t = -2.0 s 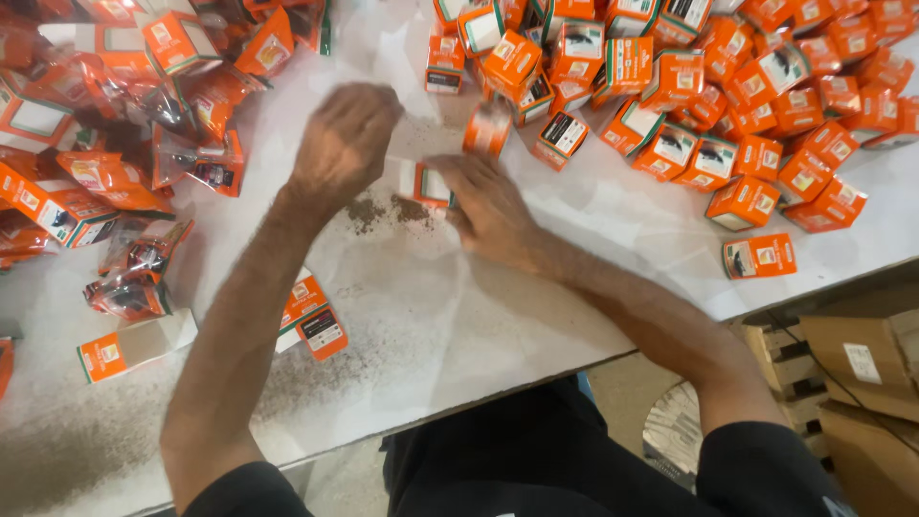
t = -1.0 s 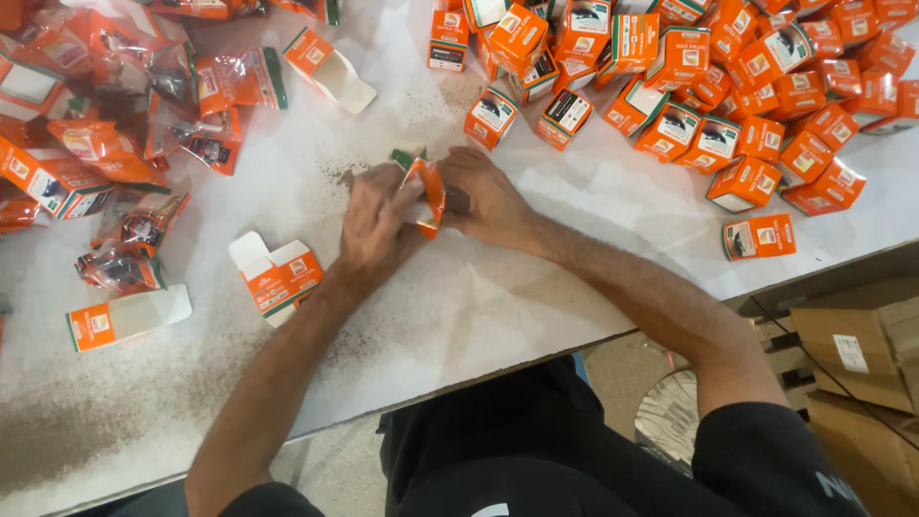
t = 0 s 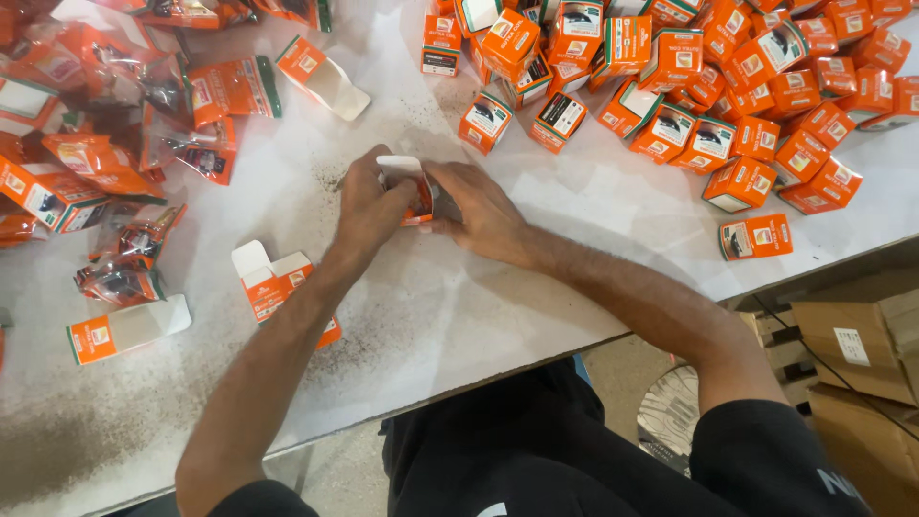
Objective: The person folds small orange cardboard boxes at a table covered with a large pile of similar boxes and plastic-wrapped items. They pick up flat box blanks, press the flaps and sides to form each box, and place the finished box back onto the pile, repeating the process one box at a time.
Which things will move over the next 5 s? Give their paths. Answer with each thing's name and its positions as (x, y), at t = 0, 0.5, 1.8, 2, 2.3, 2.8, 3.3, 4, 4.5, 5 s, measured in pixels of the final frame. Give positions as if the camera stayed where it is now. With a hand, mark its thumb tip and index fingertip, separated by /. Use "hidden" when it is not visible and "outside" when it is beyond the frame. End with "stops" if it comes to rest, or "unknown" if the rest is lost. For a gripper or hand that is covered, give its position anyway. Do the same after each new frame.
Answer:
small orange cardboard box: (409, 191) (401, 173) (429, 169) (437, 175) (455, 102) hidden hidden hidden hidden hidden
small orange cardboard box: (322, 78) (322, 78) (322, 78) (322, 78) (322, 78) (448, 143) (420, 178) (417, 175) (404, 181) (406, 186)
orange and clear plastic packet: (415, 195) (410, 173) hidden hidden hidden hidden hidden hidden hidden hidden
orange and clear plastic packet: (233, 89) (233, 89) (233, 89) (233, 89) (233, 89) (233, 89) (308, 113) (417, 175) (404, 183) hidden
left hand: (409, 182)/(409, 172) (405, 174)/(394, 158) (431, 194)/(426, 175) (426, 201)/(430, 182) (374, 133)/(369, 96) (443, 190)/(438, 126) (323, 117)/(323, 73) (423, 173)/(422, 159) (407, 168)/(408, 164) (409, 186)/(410, 175)
right hand: (424, 231)/(421, 163) (419, 205)/(426, 148) (436, 194)/(442, 151) (443, 197)/(439, 154) (468, 131)/(461, 106) (445, 165)/(456, 99) (439, 191)/(428, 139) (433, 207)/(425, 150) (437, 209)/(423, 163) (435, 211)/(419, 178)

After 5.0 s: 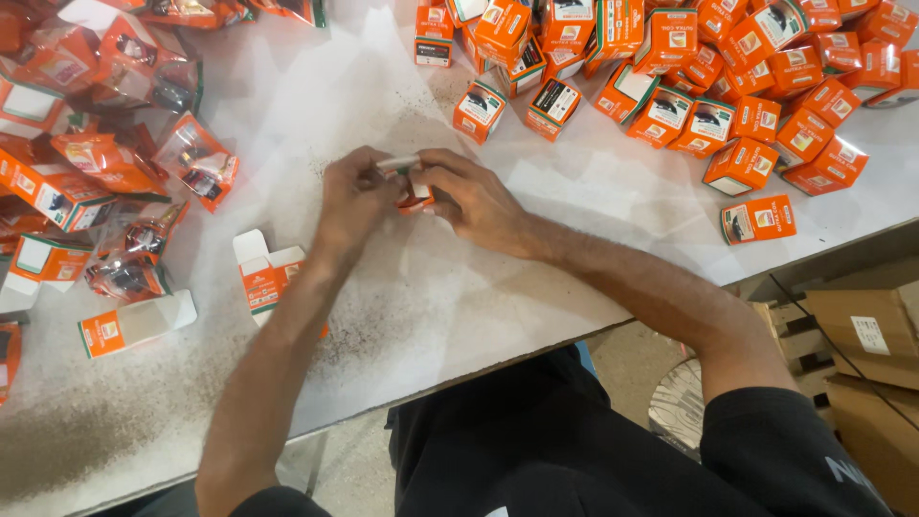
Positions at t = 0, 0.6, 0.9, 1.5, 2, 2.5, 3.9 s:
small orange cardboard box: (408, 185) (425, 193) (433, 200) hidden hidden hidden hidden
small orange cardboard box: (134, 323) (134, 323) (134, 323) (134, 323) (206, 292) (254, 234) (402, 200)
small orange cardboard box: (267, 280) (267, 280) (267, 280) (267, 280) (306, 285) hidden (371, 70)
orange and clear plastic packet: (197, 161) (197, 161) (197, 161) (197, 161) (197, 161) (197, 161) (405, 216)
left hand: (406, 186)/(407, 175) (422, 209)/(416, 198) (413, 225)/(422, 217) (243, 314)/(208, 270) (226, 317)/(166, 310) (282, 261)/(206, 254) (411, 206)/(402, 195)
right hand: (433, 212)/(415, 178) (435, 215)/(429, 168) (439, 218)/(430, 182) (493, 114)/(525, 51) (333, 341)/(319, 314) (321, 114)/(328, 28) (425, 240)/(410, 176)

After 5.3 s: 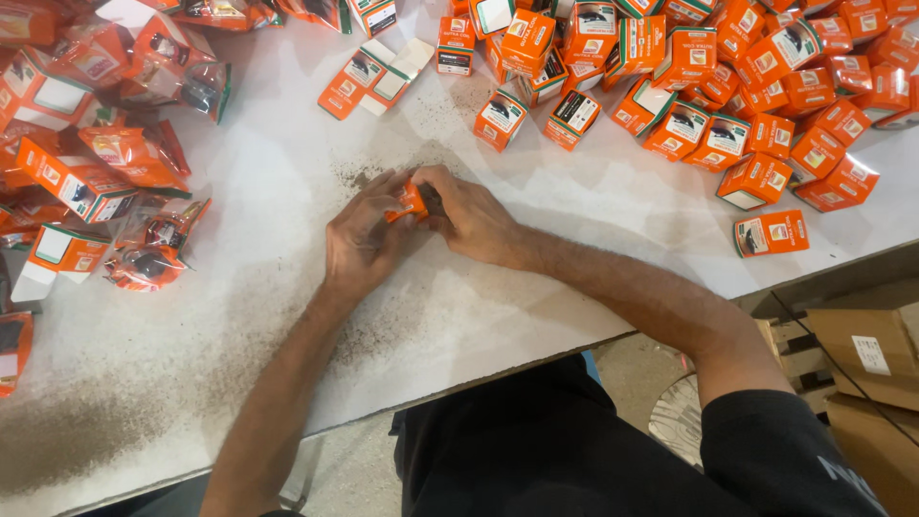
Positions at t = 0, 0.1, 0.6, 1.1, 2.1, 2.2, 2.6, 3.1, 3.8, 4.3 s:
small orange cardboard box: (414, 201) (413, 198) (459, 96) hidden hidden hidden hidden hidden hidden hidden
small orange cardboard box: (372, 78) (372, 78) (372, 78) (395, 103) (417, 149) (424, 153) (438, 180) (449, 170) (452, 199) (411, 239)
left hand: (409, 217)/(401, 203) (407, 215)/(402, 203) (362, 156)/(348, 128) (381, 142)/(384, 124) (440, 174)/(439, 170) (450, 180)/(449, 157) (446, 179)/(428, 144) (446, 190)/(436, 167) (412, 167)/(413, 156) (387, 207)/(401, 200)
right hand: (424, 223)/(417, 179) (424, 223)/(417, 178) (478, 134)/(476, 80) (430, 175)/(456, 105) (435, 189)/(437, 104) (439, 195)/(438, 109) (428, 206)/(447, 143) (436, 205)/(468, 110) (459, 262)/(418, 141) (436, 230)/(407, 208)

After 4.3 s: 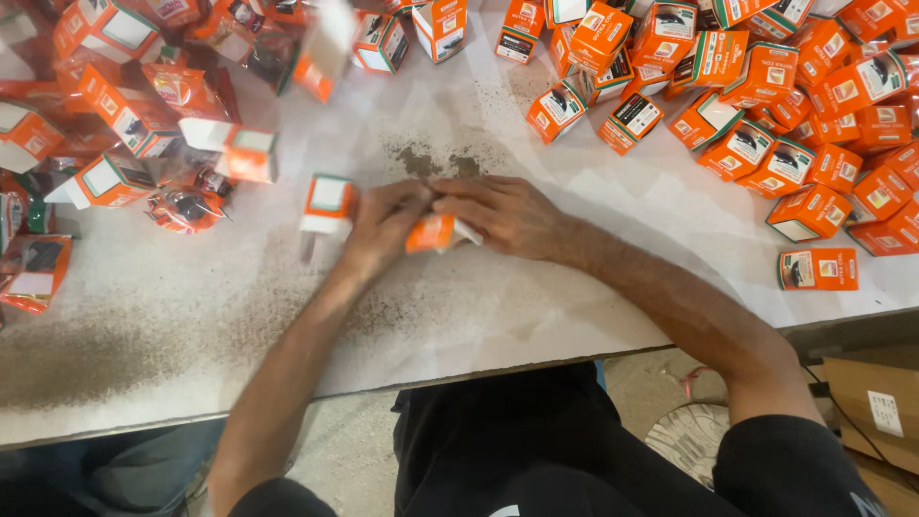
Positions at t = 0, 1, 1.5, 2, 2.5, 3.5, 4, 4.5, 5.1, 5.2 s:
small orange cardboard box: (438, 231) (455, 190) (449, 184) (439, 182) (439, 191) (463, 199) (448, 196) (451, 203) (444, 226) (444, 228)
orange and clear plastic packet: (211, 181) (415, 211) (455, 196) (448, 188) hidden hidden hidden hidden hidden hidden
left hand: (419, 196)/(433, 190) (393, 218)/(387, 196) (444, 196)/(446, 179) (442, 178)/(440, 169) (430, 177)/(423, 185) (456, 218)/(444, 212) (442, 223)/(439, 213) (452, 235)/(422, 179) (419, 212)/(423, 215) (418, 218)/(425, 216)
right hand: (464, 225)/(439, 200) (455, 222)/(454, 166) (455, 223)/(454, 165) (458, 215)/(465, 163) (456, 222)/(447, 184) (465, 221)/(467, 178) (462, 220)/(454, 185) (471, 226)/(454, 179) (457, 259)/(455, 176) (456, 254)/(459, 188)

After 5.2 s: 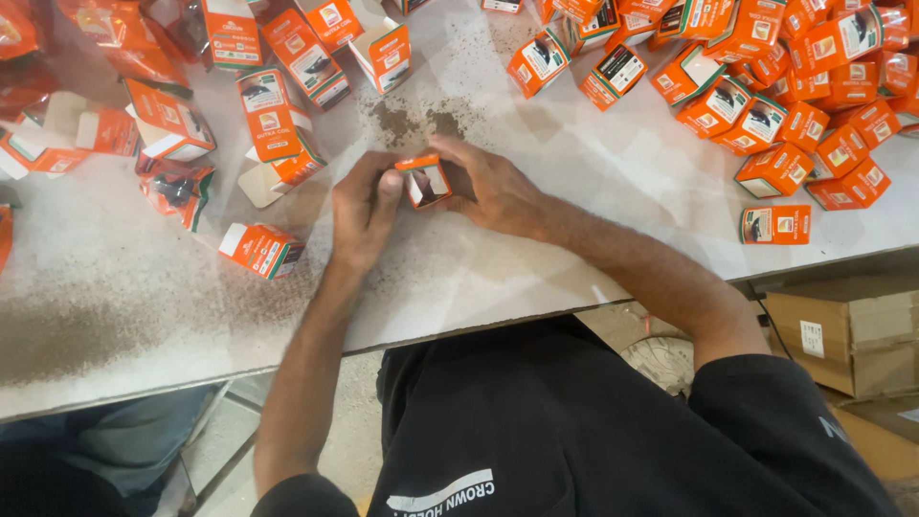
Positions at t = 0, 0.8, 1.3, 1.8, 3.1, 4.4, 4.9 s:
small orange cardboard box: (381, 55) (381, 55) (381, 55) (381, 55) (422, 142) (425, 159) (430, 162)
orange and clear plastic packet: (175, 191) (175, 191) (175, 191) (175, 191) (187, 164) (427, 160) hidden
left hand: (395, 171)/(402, 167) (408, 187)/(404, 172) (420, 211)/(420, 184) (424, 219)/(419, 214) (206, 146)/(174, 137) (423, 160)/(416, 141) (427, 165)/(423, 160)
right hand: (436, 207)/(438, 138) (431, 220)/(441, 130) (442, 214)/(443, 120) (437, 217)/(440, 129) (423, 186)/(440, 87) (446, 199)/(440, 150) (446, 199)/(448, 171)

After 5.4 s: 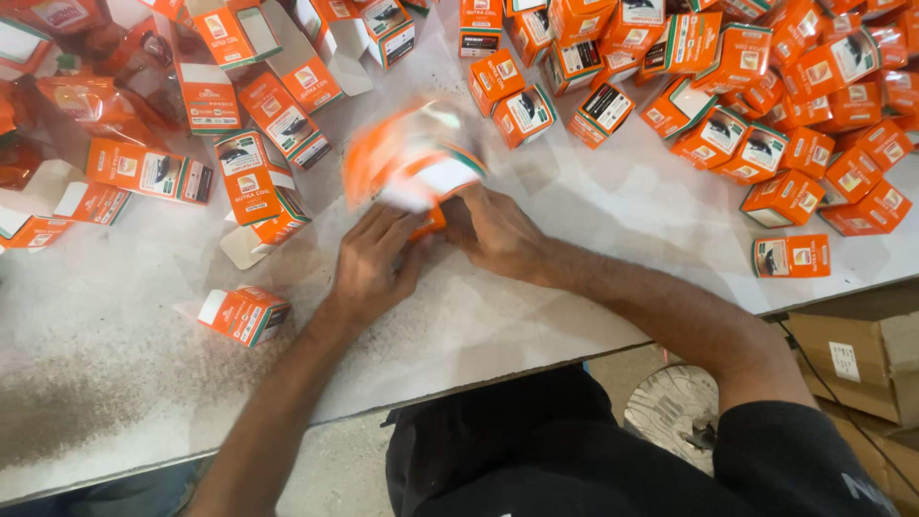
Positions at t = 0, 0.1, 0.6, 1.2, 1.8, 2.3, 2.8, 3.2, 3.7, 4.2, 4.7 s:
small orange cardboard box: (414, 161) (414, 161) (414, 161) (450, 167) (434, 153) (435, 147) (406, 176) (418, 176) (454, 196) (426, 182) (417, 174)
orange and clear plastic packet: hidden hidden hidden hidden hidden (272, 99) (241, 113) (312, 195) (431, 193) (422, 185) (413, 173)
left hand: (428, 239)/(425, 210) (423, 238)/(421, 208) (428, 255)/(425, 226) (421, 158)/(426, 124) outside (323, 24)/outside (272, 137)/(225, 82) (332, 220)/(317, 186) (432, 213)/(420, 199) (419, 197)/(411, 174) (427, 199)/(423, 173)
right hand: (444, 232)/(443, 191) (446, 234)/(445, 190) (448, 232)/(427, 217) (451, 187)/(448, 109) (449, 186)/(443, 125) (440, 187)/(450, 120) (428, 211)/(423, 148) (432, 214)/(431, 154) (446, 221)/(435, 175) (440, 226)/(431, 164) (433, 229)/(432, 166)

